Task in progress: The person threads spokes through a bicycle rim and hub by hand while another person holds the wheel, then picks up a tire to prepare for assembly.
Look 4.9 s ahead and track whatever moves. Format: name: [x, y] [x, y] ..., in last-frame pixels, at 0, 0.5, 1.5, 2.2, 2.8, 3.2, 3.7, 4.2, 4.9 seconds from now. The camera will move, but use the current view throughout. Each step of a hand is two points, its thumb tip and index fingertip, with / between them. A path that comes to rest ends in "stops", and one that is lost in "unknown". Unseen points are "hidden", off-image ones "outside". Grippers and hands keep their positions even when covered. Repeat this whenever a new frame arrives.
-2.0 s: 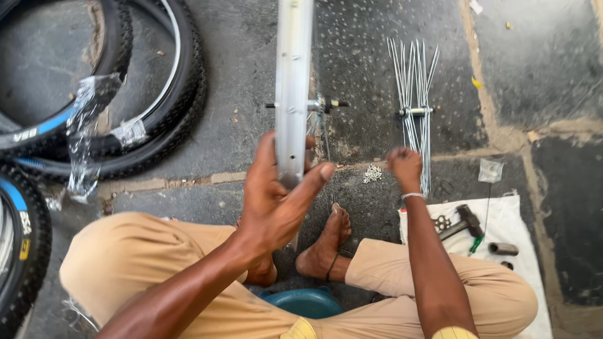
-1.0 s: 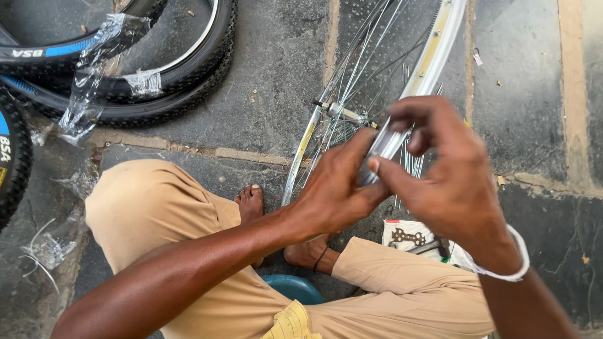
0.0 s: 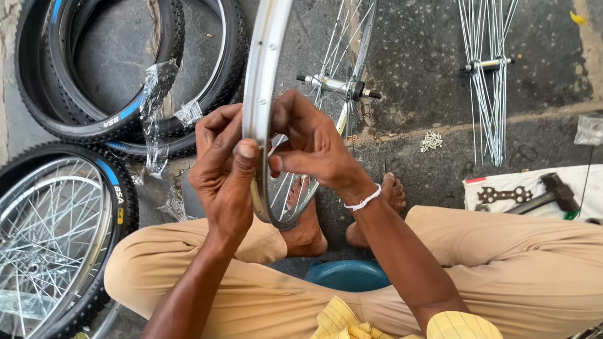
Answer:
silver bicycle wheel rim with hub and spokes: [306, 89] [312, 84] [310, 85] [300, 84] [326, 84] [329, 87] [329, 78] [311, 70] [320, 55]
left hand: [251, 148]/[250, 112] [239, 149]/[239, 112] [237, 149]/[238, 115] [238, 126]/[238, 84] [299, 133]/[290, 78] [318, 122]/[313, 96] [291, 123]/[285, 107] [329, 133]/[299, 110] [340, 132]/[303, 88]
right hand: [273, 152]/[264, 136] [264, 153]/[260, 137] [253, 147]/[246, 146] [218, 18]/[229, 5] outside outside outside [348, 124]/[347, 125] [335, 101]/[343, 93]

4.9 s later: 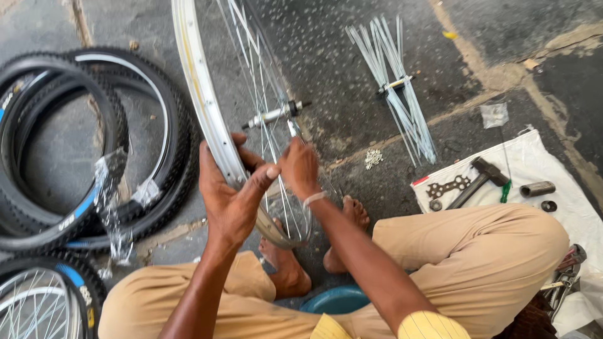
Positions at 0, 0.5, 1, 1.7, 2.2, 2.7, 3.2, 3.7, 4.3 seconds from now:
silver bicycle wheel rim with hub and spokes: [250, 115] [240, 112] [250, 139] [240, 118] [251, 127] [237, 136] [232, 129] [241, 144] [252, 137]
left hand: [278, 168]/[243, 141] [266, 161]/[236, 129] [273, 160]/[251, 129] [283, 175]/[262, 152] [294, 182]/[271, 151] [292, 182]/[269, 156] [279, 180]/[266, 153] [208, 174]/[215, 146] [193, 172]/[204, 150]
right hand: [284, 147]/[289, 139] [285, 146]/[288, 140] [378, 134]/[383, 130] [384, 160]/[390, 156] [275, 155]/[265, 140] [257, 168]/[231, 131] [256, 159]/[243, 135] [239, 156]/[214, 156] [220, 167]/[199, 167]

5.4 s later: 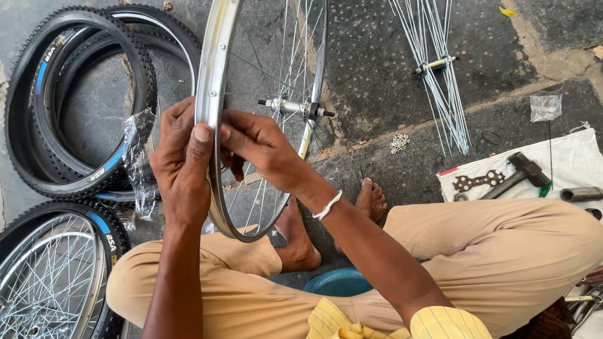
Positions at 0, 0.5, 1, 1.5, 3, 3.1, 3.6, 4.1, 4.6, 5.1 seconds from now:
silver bicycle wheel rim with hub and spokes: [264, 104] [261, 91] [260, 90] [267, 90] [256, 78] [260, 80] [254, 97] [245, 96] [244, 102] [257, 94]
left hand: [201, 129]/[210, 105] [218, 122]/[217, 98] [236, 122]/[230, 80] [233, 122]/[223, 98] [306, 142]/[281, 110] [310, 141]/[285, 111] [316, 150]/[292, 110] [285, 144]/[285, 111] [206, 144]/[211, 117] [202, 144]/[201, 117]
right hand: [222, 128]/[206, 133] [252, 120]/[246, 126] [263, 125]/[260, 129] [268, 117]/[261, 124] [402, 142]/[410, 142] [400, 134]/[405, 134] [281, 132]/[262, 108] [277, 118]/[270, 92] [240, 144]/[217, 125] [223, 145]/[214, 142]

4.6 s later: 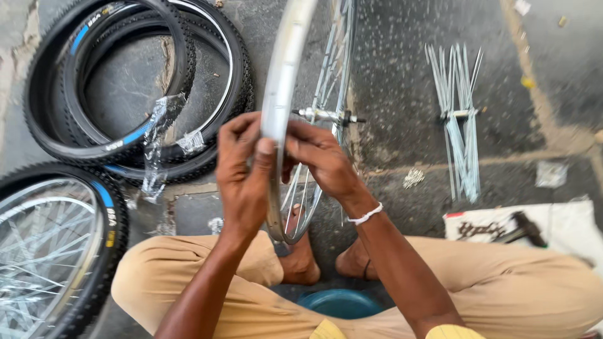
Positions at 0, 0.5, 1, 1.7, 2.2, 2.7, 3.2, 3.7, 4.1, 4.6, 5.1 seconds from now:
silver bicycle wheel rim with hub and spokes: [306, 111] [319, 107] [316, 110] [327, 99] [334, 90] [324, 84] [317, 90] [314, 103] [319, 104] [327, 91] [324, 103]
left hand: [269, 142]/[274, 118] [265, 142]/[265, 117] [260, 145]/[262, 122] [271, 125]/[265, 103] [343, 133]/[310, 79] [340, 141]/[305, 91] [331, 142]/[313, 93] [324, 145]/[317, 96] [330, 161]/[311, 137] [342, 159]/[323, 131] [345, 169]/[331, 134]
right hand: [291, 149]/[271, 127] [278, 147]/[267, 142] [275, 151]/[266, 148] [318, 118]/[321, 104] [338, 126]/[337, 108] [338, 115]/[338, 126] [345, 137]/[341, 129] [419, 137]/[426, 134] [423, 182]/[429, 173] [425, 174]/[431, 173] [352, 137]/[350, 134]

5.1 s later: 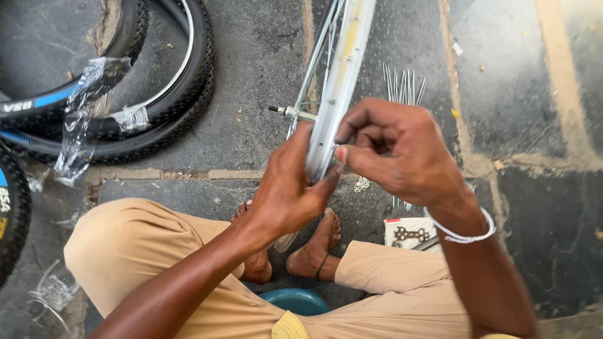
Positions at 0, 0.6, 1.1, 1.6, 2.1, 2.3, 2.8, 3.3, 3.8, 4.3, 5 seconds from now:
silver bicycle wheel rim with hub and spokes: [327, 105] [322, 95] [307, 114] [309, 119] [310, 120] [308, 119] [317, 120] [317, 95] [311, 93] [324, 105] [323, 114]
left hand: [338, 172]/[329, 136] [340, 175]/[334, 136] [285, 140]/[292, 112] [254, 138]/[259, 115] [254, 138]/[260, 118] [253, 138]/[257, 115] [264, 153]/[251, 105] [322, 142]/[301, 107] [321, 151]/[298, 121] [343, 171]/[325, 143] [355, 178]/[346, 140]
right hand: [352, 142]/[350, 139] [341, 148]/[345, 144] [307, 146]/[288, 127] [268, 136]/[246, 137] [267, 147]/[259, 149] [268, 148]/[252, 139] [278, 138]/[269, 125] [379, 150]/[376, 154] [360, 191]/[365, 188] [363, 176]/[367, 180] [334, 160]/[329, 133]

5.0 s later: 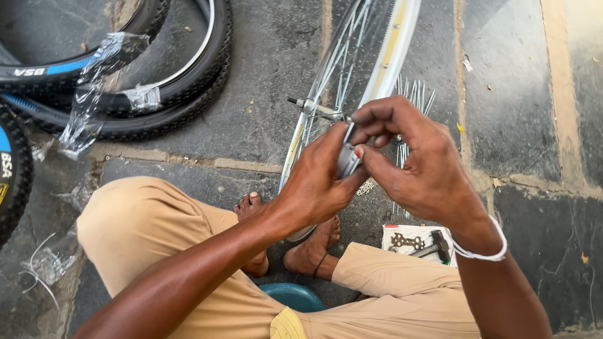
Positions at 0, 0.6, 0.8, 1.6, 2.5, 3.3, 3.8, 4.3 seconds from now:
silver bicycle wheel rim with hub and spokes: [351, 102] [347, 96] [345, 107] [350, 112] [351, 114] [350, 97] [355, 102] [350, 100]
left hand: [374, 171]/[369, 131] [324, 133]/[322, 106] [308, 129]/[308, 108] [298, 131]/[295, 108] [307, 134]/[301, 108] [346, 137]/[319, 97] [353, 159]/[327, 98] [353, 159]/[329, 107]
right hand: [357, 149]/[357, 121] [331, 136]/[312, 122] [309, 139]/[294, 113] [299, 140]/[292, 127] [295, 142]/[287, 130] [318, 146]/[319, 152] [329, 144]/[323, 131] [295, 146]/[323, 127]

